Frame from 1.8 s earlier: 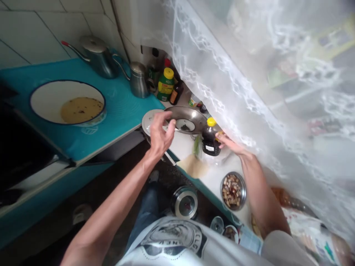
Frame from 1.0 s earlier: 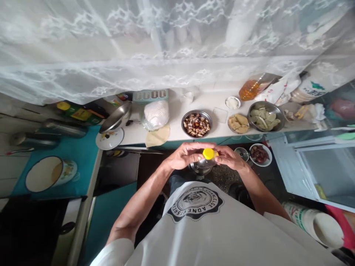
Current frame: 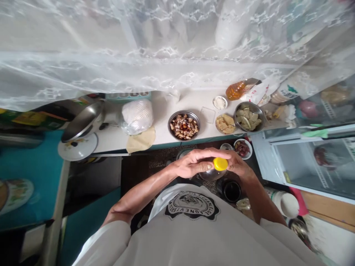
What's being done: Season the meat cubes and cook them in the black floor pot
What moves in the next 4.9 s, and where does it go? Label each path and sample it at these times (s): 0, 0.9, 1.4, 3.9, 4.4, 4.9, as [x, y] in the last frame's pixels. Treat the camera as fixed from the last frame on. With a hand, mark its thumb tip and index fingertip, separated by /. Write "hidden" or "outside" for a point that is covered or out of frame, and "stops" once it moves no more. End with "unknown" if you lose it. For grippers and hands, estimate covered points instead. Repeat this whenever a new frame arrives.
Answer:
dark sauce bottle with yellow cap: [215, 168] [203, 136] [199, 131] stops
left hand: [217, 170]/[232, 161] [215, 147]/[209, 134] [214, 140]/[203, 130] [210, 133]/[200, 126] [211, 134]/[200, 127] [209, 140]/[202, 128]

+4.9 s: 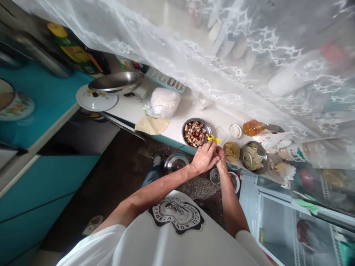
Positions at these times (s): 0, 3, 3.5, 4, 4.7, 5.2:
left hand: [219, 157]/[216, 143] [76, 42]/[83, 58] unknown

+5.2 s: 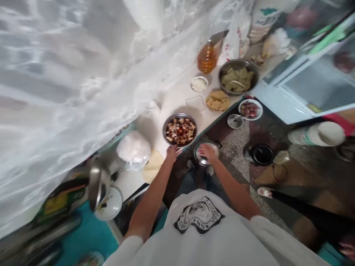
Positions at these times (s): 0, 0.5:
right hand: [200, 145]/[200, 146] [195, 135]/[198, 134]

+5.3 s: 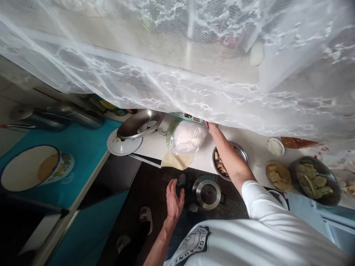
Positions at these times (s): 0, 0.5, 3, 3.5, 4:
small seasoning spoon: hidden [246, 152] hidden hidden [219, 126]
left hand: [181, 188]/[177, 179] [212, 172]/[208, 171] [217, 167]/[215, 165] [215, 168]/[213, 165] [215, 165]/[212, 164]
right hand: [206, 118]/[208, 119] [249, 154]/[248, 156] unknown

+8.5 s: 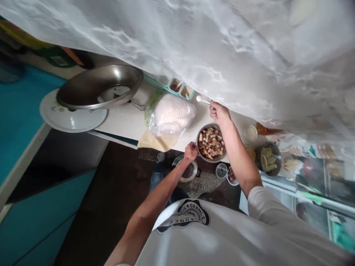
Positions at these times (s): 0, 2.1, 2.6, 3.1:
steel bowl of meat cubes: [211, 143] hidden [201, 143] [215, 141]

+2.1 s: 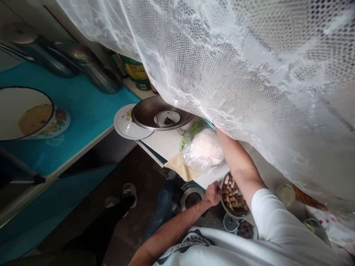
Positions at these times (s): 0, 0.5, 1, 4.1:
steel bowl of meat cubes: hidden [236, 197] [261, 208] outside

